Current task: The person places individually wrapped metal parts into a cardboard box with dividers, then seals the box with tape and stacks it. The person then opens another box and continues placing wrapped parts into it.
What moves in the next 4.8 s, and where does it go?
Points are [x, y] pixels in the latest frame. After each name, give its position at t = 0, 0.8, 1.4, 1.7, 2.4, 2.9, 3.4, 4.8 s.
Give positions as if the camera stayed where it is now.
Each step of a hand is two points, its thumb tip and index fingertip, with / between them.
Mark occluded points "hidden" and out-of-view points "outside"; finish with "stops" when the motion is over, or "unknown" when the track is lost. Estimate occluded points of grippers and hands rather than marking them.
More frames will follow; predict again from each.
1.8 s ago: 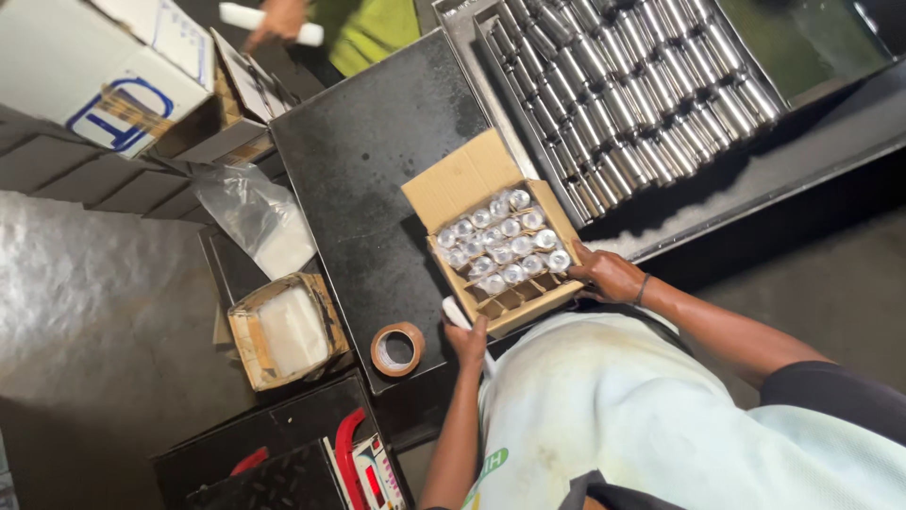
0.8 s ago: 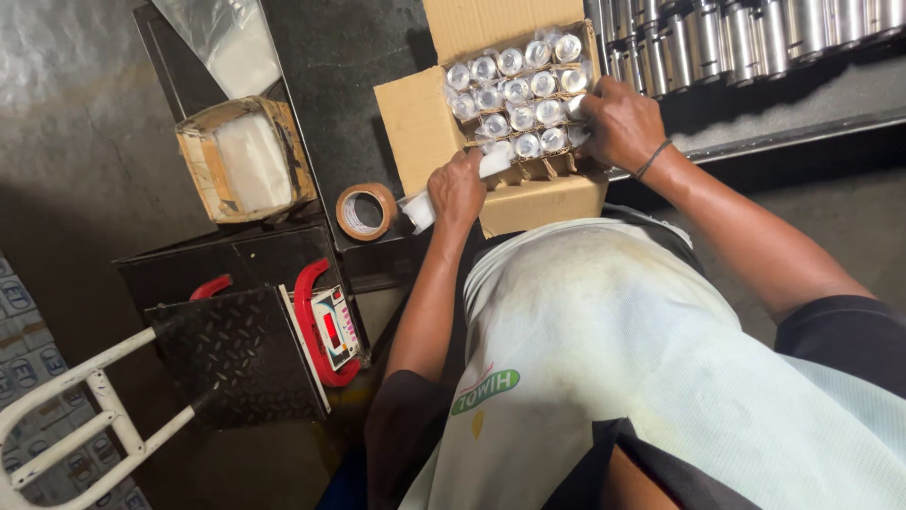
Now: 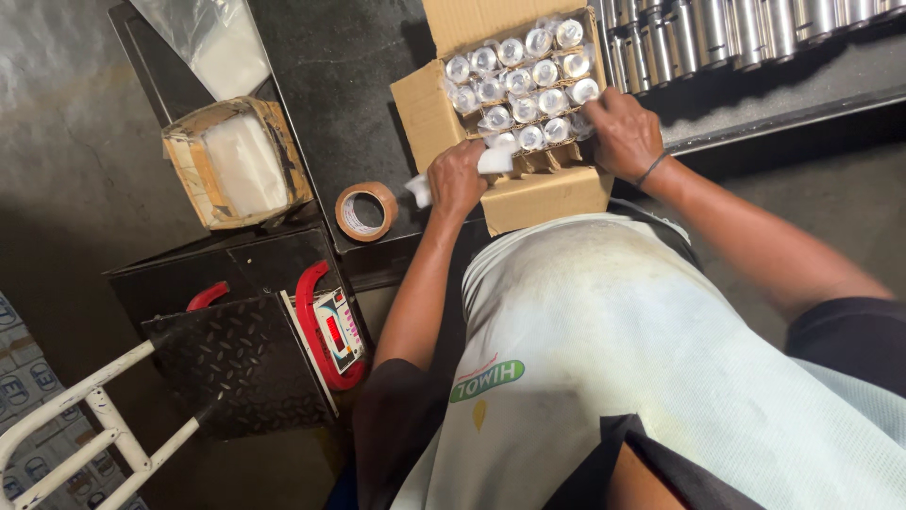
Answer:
white bundle of plastic sleeves: [459, 174] [511, 174] [539, 138] [509, 138] [542, 134] [469, 202] [497, 182] [510, 166]
steel cylinder: hidden hidden hidden hidden [606, 136] [574, 163] [561, 163] hidden
clear plastic sleeve: hidden hidden [564, 161] [544, 135] [571, 125] [558, 150] [561, 163] hidden
left hand: [478, 171]/[483, 149] [513, 146]/[521, 130] [554, 140]/[546, 139] [535, 144]/[518, 144] [566, 133]/[558, 136] [486, 166]/[477, 152] [495, 158]/[495, 141] [531, 128]/[538, 129]
right hand: [602, 139]/[592, 117] [522, 134]/[519, 120] [565, 160]/[566, 119] [696, 80]/[740, 43] [639, 136]/[635, 141] [566, 184]/[573, 149] [536, 164]/[541, 146] [587, 147]/[577, 142]

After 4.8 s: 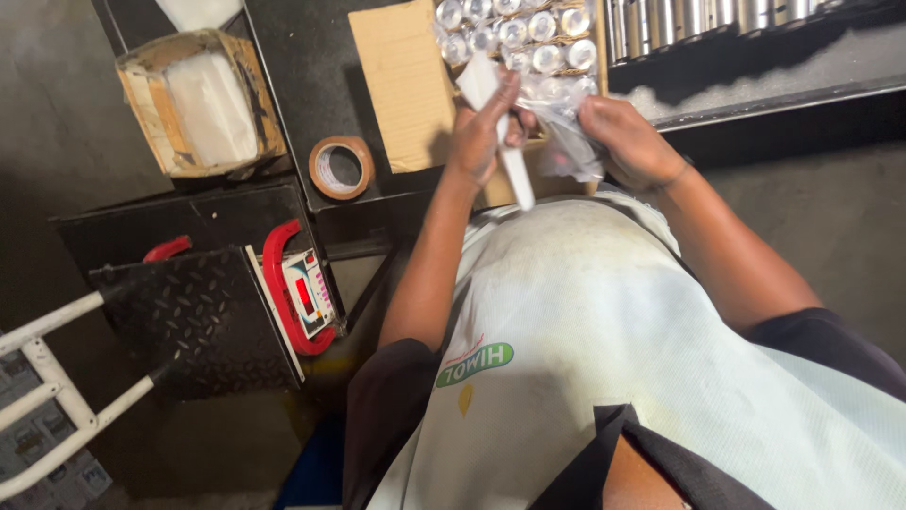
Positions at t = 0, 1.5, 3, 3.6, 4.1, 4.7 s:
white bundle of plastic sleeves: [498, 127] [495, 107] [491, 116] [539, 132] [516, 91] [512, 123]
steel cylinder: [569, 135] hidden hidden hidden [551, 123] [551, 123]
clear plastic sleeve: hidden hidden [568, 138] [538, 93] [562, 77] [587, 127]
left hand: [523, 87]/[530, 90] [516, 105]/[502, 111] [529, 97]/[521, 92] [567, 108]/[554, 121] [540, 91]/[528, 100] [530, 82]/[542, 97]
right hand: [580, 110]/[570, 105] [667, 34]/[689, 25] [579, 90]/[592, 77] [567, 132]/[563, 75] unknown

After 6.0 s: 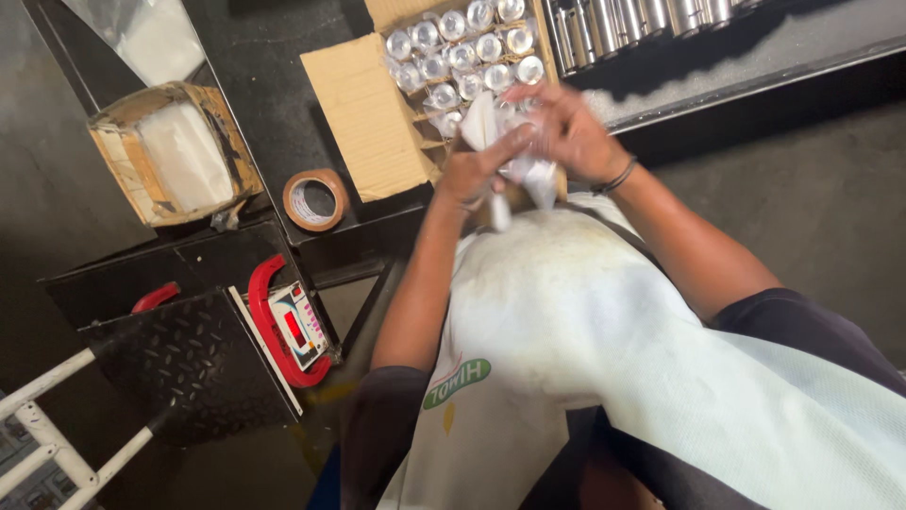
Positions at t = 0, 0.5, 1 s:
white bundle of plastic sleeves: [487, 150] [462, 118] [415, 204]
steel cylinder: hidden [557, 101] [446, 152]
clear plastic sleeve: [531, 159] [497, 109] [446, 152]
left hand: [509, 130]/[501, 119] [489, 117]/[479, 111] [402, 167]/[410, 174]
right hand: [535, 138]/[530, 86] [591, 90]/[574, 88] [449, 166]/[441, 149]

